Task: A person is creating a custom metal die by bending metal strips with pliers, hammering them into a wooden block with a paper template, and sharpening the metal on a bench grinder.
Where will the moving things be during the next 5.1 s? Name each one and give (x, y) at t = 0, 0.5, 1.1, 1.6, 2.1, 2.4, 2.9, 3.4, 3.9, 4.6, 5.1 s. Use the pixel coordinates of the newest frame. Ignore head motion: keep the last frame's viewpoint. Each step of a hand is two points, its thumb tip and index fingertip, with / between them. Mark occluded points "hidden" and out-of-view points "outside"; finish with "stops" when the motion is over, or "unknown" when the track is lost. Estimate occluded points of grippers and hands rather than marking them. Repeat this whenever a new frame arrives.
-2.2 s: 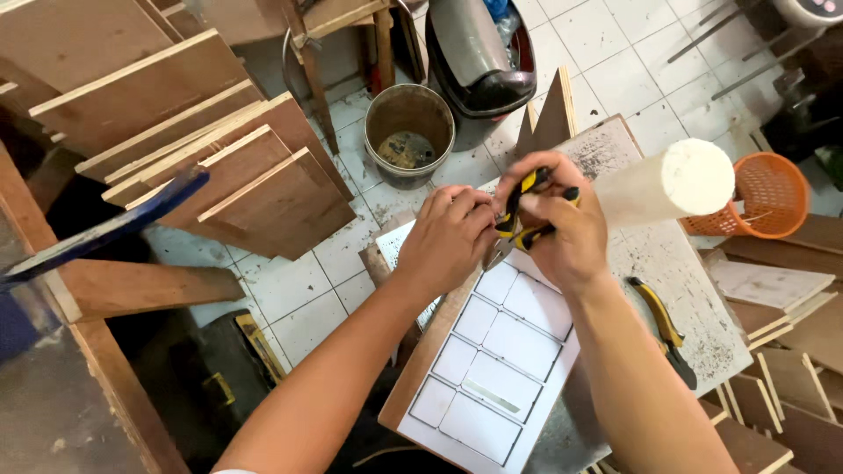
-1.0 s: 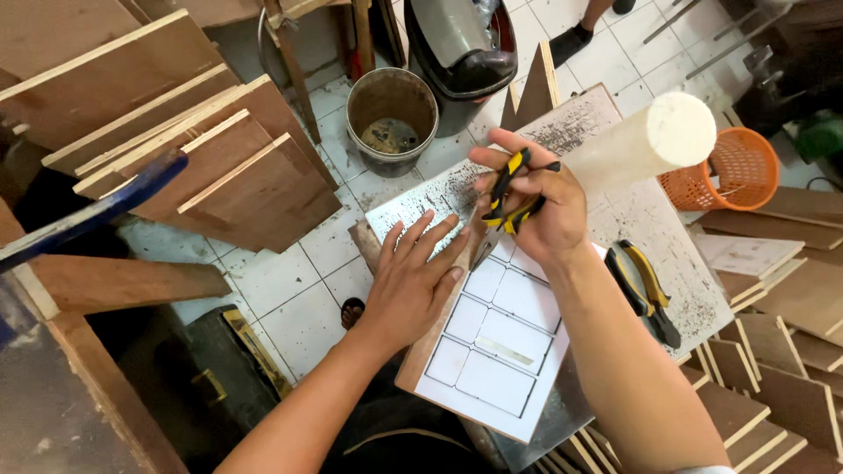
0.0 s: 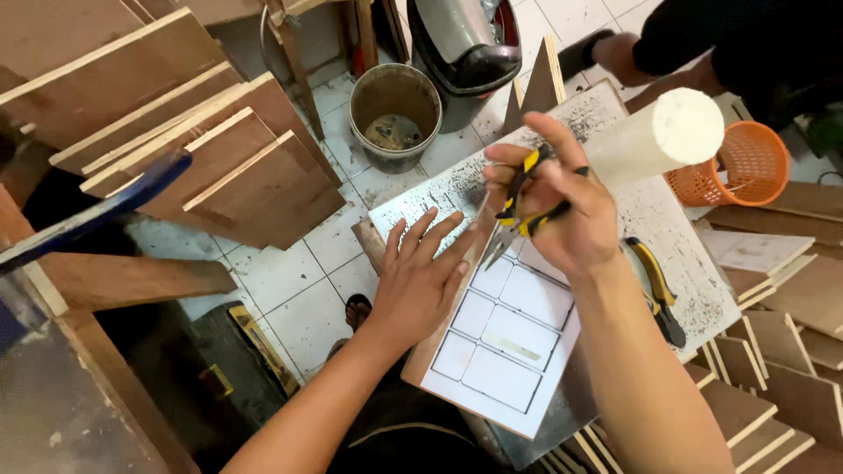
yellow-black needle-nose pliers: (523, 208) (505, 247) (504, 250) (503, 252) (503, 260) (506, 236) (506, 241) (495, 311) (486, 304) (484, 298) (675, 343)
wooden die board with paper template: (504, 317) (519, 316) (520, 312) (522, 314) (524, 318) (522, 313) (523, 312) (523, 305) (525, 306) (524, 305) (529, 312)
left hand: (465, 266)/(478, 230) (474, 265)/(479, 238) (475, 264)/(477, 242) (474, 264)/(476, 246) (475, 265)/(479, 246) (476, 264)/(482, 238) (477, 263)/(482, 239) (471, 271)/(477, 236) (474, 281)/(475, 245) (471, 272)/(479, 235) (474, 268)/(490, 232)
right hand: (542, 181)/(526, 138) (525, 224)/(498, 174) (521, 228)/(499, 174) (511, 232)/(489, 189) (507, 229)/(494, 200) (523, 212)/(492, 163) (513, 221)/(492, 178) (513, 275)/(477, 221) (486, 287)/(477, 265) (484, 278)/(468, 245) (743, 337)/(736, 288)

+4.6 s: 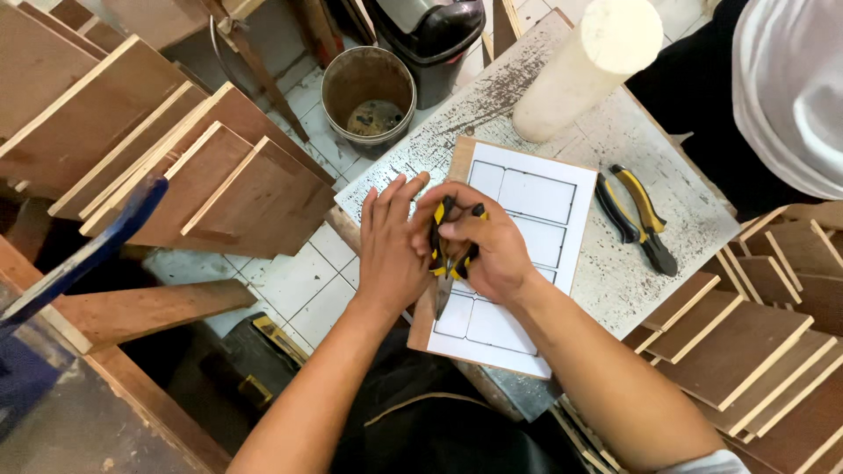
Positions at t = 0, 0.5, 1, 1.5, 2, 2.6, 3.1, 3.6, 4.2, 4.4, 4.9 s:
yellow-black needle-nose pliers: (449, 255) (640, 261) (669, 271) (703, 237) (669, 172) (628, 163) (618, 181) (623, 187) (610, 242) (613, 240) (595, 283)
wooden die board with paper template: (501, 257) (502, 262) (511, 279) (507, 277) (509, 278) (501, 276) stops
left hand: (441, 235)/(443, 196) (440, 229)/(448, 190) (445, 247)/(448, 210) (450, 196)/(457, 156) (450, 194)/(458, 155) (456, 190)/(466, 152) stops
right hand: (445, 236)/(424, 207) (706, 241)/(693, 192) (675, 262)/(693, 222) (758, 219)/(773, 169) (698, 163)/(729, 96) (628, 163)/(618, 124) (617, 181)/(590, 141) (618, 181)/(609, 158) (605, 242)/(592, 221) (605, 238)/(589, 212) (591, 281)/(577, 262)

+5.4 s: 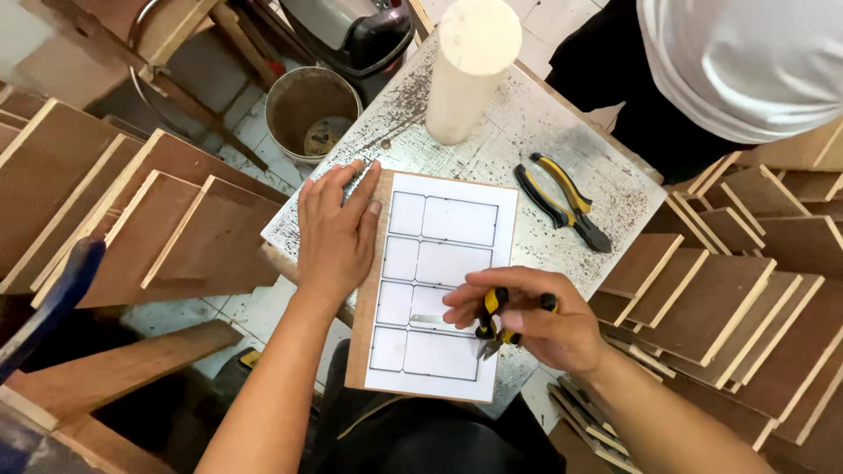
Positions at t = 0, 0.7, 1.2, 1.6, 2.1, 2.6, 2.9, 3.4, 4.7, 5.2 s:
yellow-black needle-nose pliers: (503, 327) (497, 324) (489, 193) (458, 187) (450, 192) (447, 198) (449, 197) (476, 187) (466, 190) (465, 192)
wooden die board with paper template: (433, 282) (433, 286) (452, 299) (443, 295) stops
left hand: (376, 204)/(380, 166) (376, 206)/(378, 167) (382, 228)/(377, 188) stops
right hand: (505, 322)/(466, 280) (503, 315)/(473, 281) (509, 179)/(512, 130) (473, 177)/(481, 149) (459, 180)/(466, 154) (447, 187)/(453, 174) (449, 185)/(451, 170) (509, 169)/(525, 126) (486, 180)/(510, 129) (486, 183)/(506, 135)

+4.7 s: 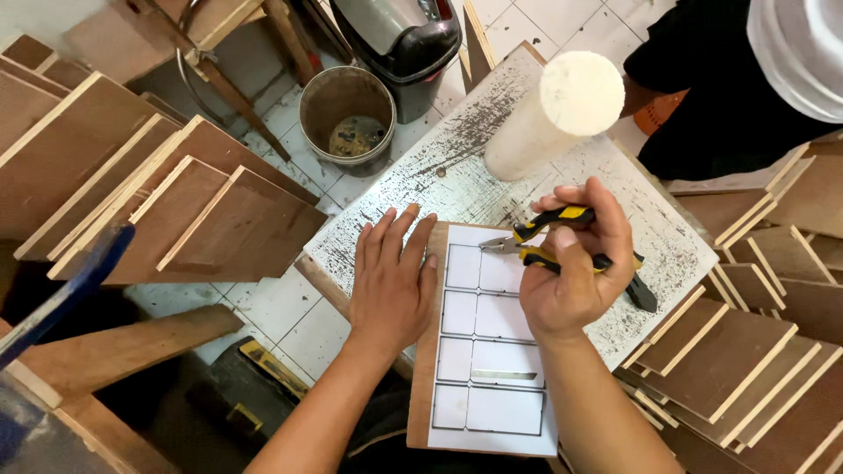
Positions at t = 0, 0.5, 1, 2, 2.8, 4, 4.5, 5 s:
yellow-black needle-nose pliers: (537, 240) (537, 242) (550, 242) (637, 306) (613, 279) (529, 242) (539, 256) (595, 354)
wooden die board with paper template: (486, 336) (487, 336) (486, 336) (472, 340) (468, 338) (453, 327) (453, 310) (452, 334)
left hand: (431, 258)/(431, 217) (431, 259)/(431, 218) (430, 258)/(430, 217) (416, 252)/(427, 214) (418, 250)/(425, 211) (410, 248)/(420, 206) (417, 244)/(425, 205) (442, 251)/(464, 241)
right hand: (561, 233)/(596, 186) (561, 235)/(591, 191) (579, 235)/(616, 191) (650, 276)/(680, 250) (622, 276)/(656, 272) (553, 239)/(574, 210) (584, 264)/(627, 225) (619, 318)/(623, 298)

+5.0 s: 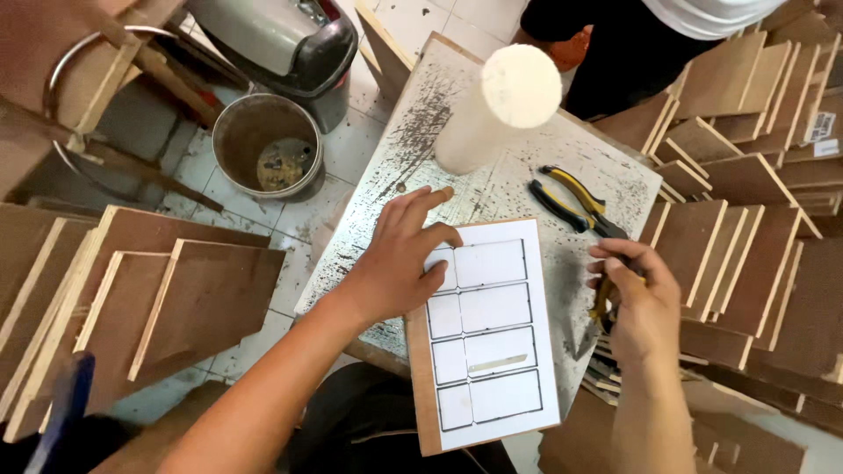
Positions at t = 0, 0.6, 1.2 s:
yellow-black needle-nose pliers: (602, 300) (566, 295) (569, 301)
wooden die board with paper template: (478, 334) (490, 338) (493, 344)
left hand: (438, 261)/(456, 245) (439, 276)/(446, 258) (425, 310)/(420, 290)
right hand: (612, 262)/(608, 243) (567, 291)/(587, 262) (600, 325)/(610, 301)

